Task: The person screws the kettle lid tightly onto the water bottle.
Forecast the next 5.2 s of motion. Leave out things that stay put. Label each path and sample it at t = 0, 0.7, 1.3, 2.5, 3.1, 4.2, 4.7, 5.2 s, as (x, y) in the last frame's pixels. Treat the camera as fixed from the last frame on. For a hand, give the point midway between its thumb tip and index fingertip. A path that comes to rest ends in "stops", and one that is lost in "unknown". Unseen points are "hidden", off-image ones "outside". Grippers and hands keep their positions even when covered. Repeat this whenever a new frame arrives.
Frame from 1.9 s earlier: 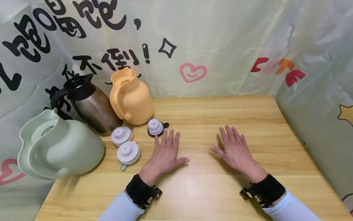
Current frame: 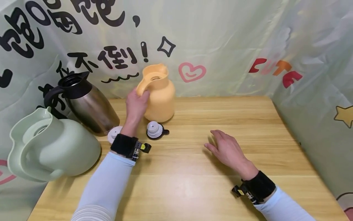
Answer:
orange plastic thermos jug: (158, 96) (194, 113) stops
orange and white screw lid: (115, 134) (115, 134) (115, 134) (124, 132) (129, 122) (197, 129) (210, 86) (189, 81)
left hand: (150, 92) (181, 107) (180, 105) (125, 130) (132, 119) (203, 134) (175, 101) (184, 109)
right hand: (212, 138) (218, 137) (214, 136) (217, 139) (216, 137) (206, 124) (219, 85) (196, 82)

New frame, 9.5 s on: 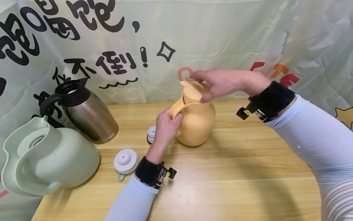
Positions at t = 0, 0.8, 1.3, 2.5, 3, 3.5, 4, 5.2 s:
left hand: (183, 116) (184, 116) (184, 116) (184, 115) (184, 115) (183, 116) (185, 116) (190, 113)
right hand: (199, 89) (198, 88) (197, 87) (195, 92) (198, 89) (197, 96) (194, 95) (194, 92)

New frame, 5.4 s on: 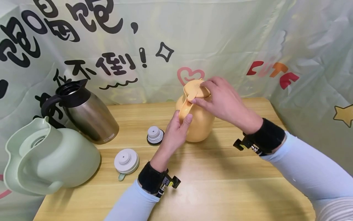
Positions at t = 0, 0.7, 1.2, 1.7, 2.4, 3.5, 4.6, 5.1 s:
orange plastic thermos jug: (196, 116) (196, 109) (199, 112) (203, 112) (226, 106) (263, 97) stops
orange and white screw lid: (196, 90) (200, 87) (204, 87) (208, 86) (235, 81) (279, 71) stops
left hand: (193, 114) (202, 128) (196, 154) (197, 163) (196, 164) (196, 165) (192, 161) (169, 140)
right hand: (201, 95) (202, 115) (213, 111) (220, 106) (247, 100) (289, 89) (301, 83) (272, 96)

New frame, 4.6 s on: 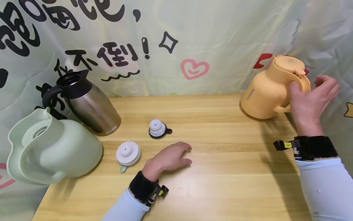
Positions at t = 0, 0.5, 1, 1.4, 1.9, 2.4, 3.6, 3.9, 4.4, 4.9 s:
steel thermos with black handle: (90, 104) (90, 104) (90, 104) (90, 104) (93, 104) (104, 98) (114, 97) (124, 96) (142, 92) (168, 91)
left hand: (194, 156) (171, 135) (111, 106) (79, 96) (83, 102) (102, 99) (97, 98) (107, 96) (129, 92) (158, 90)
right hand: (313, 78) (280, 91) (236, 118) (227, 126) stops

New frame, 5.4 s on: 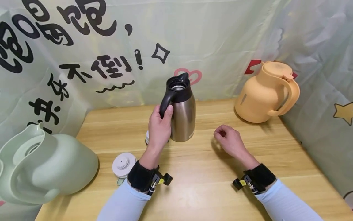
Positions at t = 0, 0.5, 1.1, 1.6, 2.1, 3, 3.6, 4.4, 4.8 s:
steel thermos with black handle: (181, 109) (186, 113) (187, 113) (188, 113) (192, 116) stops
black and white screw lid: (148, 138) (148, 138) (148, 138) (148, 138) (148, 138) (148, 138) (156, 137) (168, 149) (172, 153)
left hand: (173, 109) (188, 118) (193, 125) (195, 127) (192, 126) (158, 124) (157, 134) (169, 150) (174, 154)
right hand: (219, 134) (214, 137) (214, 138) (211, 138) (213, 138) (213, 138) (212, 140) (208, 144) (208, 144)

